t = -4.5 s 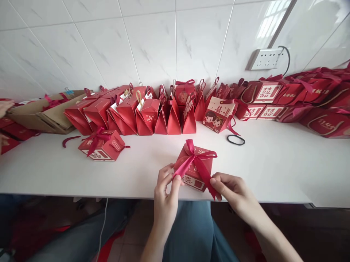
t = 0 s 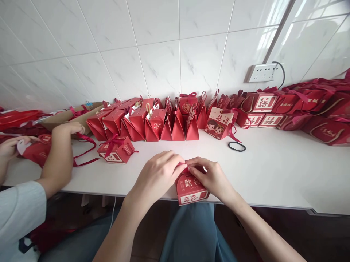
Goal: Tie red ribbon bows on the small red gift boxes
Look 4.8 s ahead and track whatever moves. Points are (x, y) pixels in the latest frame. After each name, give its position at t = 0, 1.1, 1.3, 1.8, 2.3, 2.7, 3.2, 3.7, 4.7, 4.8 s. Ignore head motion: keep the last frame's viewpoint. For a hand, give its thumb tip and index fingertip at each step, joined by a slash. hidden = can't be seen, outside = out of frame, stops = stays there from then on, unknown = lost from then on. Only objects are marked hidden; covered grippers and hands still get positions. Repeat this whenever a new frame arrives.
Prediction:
left hand: (182, 163)/(181, 168) (186, 160)/(187, 163) (187, 159)/(188, 161) (179, 161)/(177, 166) (180, 164)/(180, 166) (186, 171)/(185, 170) (186, 165)/(184, 171) (184, 168)/(183, 170) stops
right hand: (189, 168)/(183, 167) (189, 168)/(182, 171) (189, 168)/(182, 171) (189, 168)/(184, 171) (190, 167)/(186, 168) (190, 167)/(189, 168) (193, 165)/(191, 165) (192, 170)/(189, 167) (194, 165)/(193, 167) (194, 165)/(193, 166)

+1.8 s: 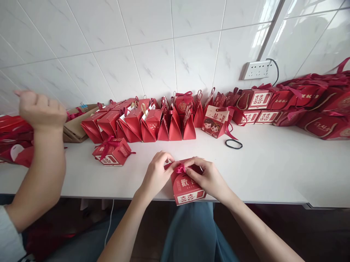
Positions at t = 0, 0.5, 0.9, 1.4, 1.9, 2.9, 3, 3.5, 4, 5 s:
left hand: (176, 162)/(173, 166) (177, 165)/(177, 166) (183, 172)/(182, 170) (183, 165)/(181, 172) (180, 168)/(180, 170) (179, 172)/(180, 174) (179, 170)/(179, 173) (100, 177)/(86, 191) (171, 175)/(167, 187) (184, 157)/(182, 158)
right hand: (186, 168)/(180, 171) (187, 167)/(182, 169) (187, 167)/(185, 168) (190, 164)/(187, 165) (189, 170)/(186, 167) (190, 165)/(189, 167) (191, 164)/(190, 166) (190, 164)/(190, 167) (189, 165)/(188, 167) (186, 170)/(183, 172)

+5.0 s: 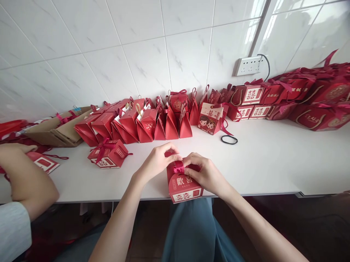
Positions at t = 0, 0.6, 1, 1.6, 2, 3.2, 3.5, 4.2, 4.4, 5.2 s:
left hand: (180, 155)/(178, 156) (176, 167)/(179, 169) (180, 164)/(186, 167) (178, 163)/(181, 176) (170, 165)/(172, 174) (169, 178)/(171, 188) (166, 176)/(166, 188) (169, 182)/(167, 195) (171, 184)/(169, 196) (170, 183)/(178, 175)
right hand: (182, 168)/(179, 170) (183, 164)/(182, 166) (184, 164)/(182, 166) (187, 171)/(187, 173) (190, 168)/(190, 173) (190, 168)/(202, 179) (194, 167)/(205, 176) (166, 174)/(168, 176) (171, 175)/(171, 180) (172, 156)/(173, 160)

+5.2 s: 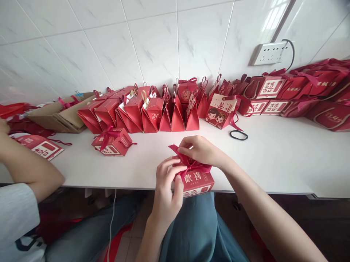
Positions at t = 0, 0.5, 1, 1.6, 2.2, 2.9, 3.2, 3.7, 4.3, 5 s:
left hand: (177, 175)/(186, 168) (178, 177)/(190, 166) (179, 178)/(197, 164) (182, 177)/(197, 162) (184, 175)/(195, 160) (189, 182)/(174, 197) (181, 172)/(175, 186) (179, 170)/(174, 182) (172, 158)/(174, 166) (192, 148)/(188, 154)
right hand: (179, 148)/(180, 153) (211, 165)/(219, 172) (192, 144)/(194, 139) (210, 144)/(219, 162) (210, 162)/(221, 177) (210, 164)/(222, 178) (211, 164)/(223, 177) (213, 162)/(225, 176) (214, 148)/(216, 161) (189, 149)/(195, 154)

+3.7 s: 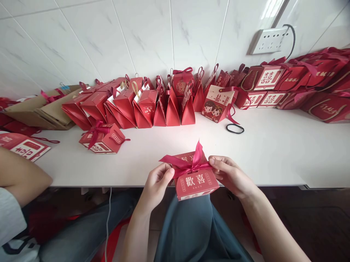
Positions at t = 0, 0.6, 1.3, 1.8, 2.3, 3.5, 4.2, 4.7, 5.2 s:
small red gift box with ribbon: (195, 175) (192, 175) (194, 176) (195, 181) (196, 178) (203, 156) (217, 172) (326, 194) hidden
left hand: (173, 167)/(168, 179) (165, 155)/(168, 163) (186, 143)/(183, 150) (183, 152)/(180, 155) (171, 166)/(167, 158) (185, 149)/(183, 159) (215, 204)/(227, 208) (221, 166)/(226, 166) (259, 179)/(256, 161)
right hand: (208, 158)/(221, 171) (210, 143)/(211, 156) (183, 145)/(190, 149) (196, 145)/(198, 148) (185, 233)/(221, 183) (211, 171)/(211, 130) (222, 189)/(255, 153) (313, 210)/outside unknown

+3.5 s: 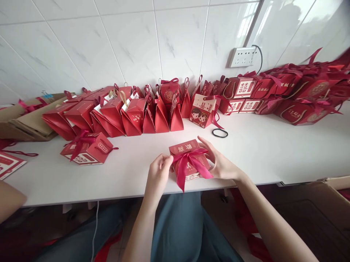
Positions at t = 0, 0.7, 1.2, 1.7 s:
small red gift box with ribbon: (189, 162) (199, 177) (289, 190) outside
left hand: (172, 156)/(171, 166) (195, 208)/(203, 211) (205, 170)/(209, 170) (242, 180)/(240, 164)
right hand: (198, 176)/(197, 136) (207, 193)/(229, 157) (283, 205)/outside unknown

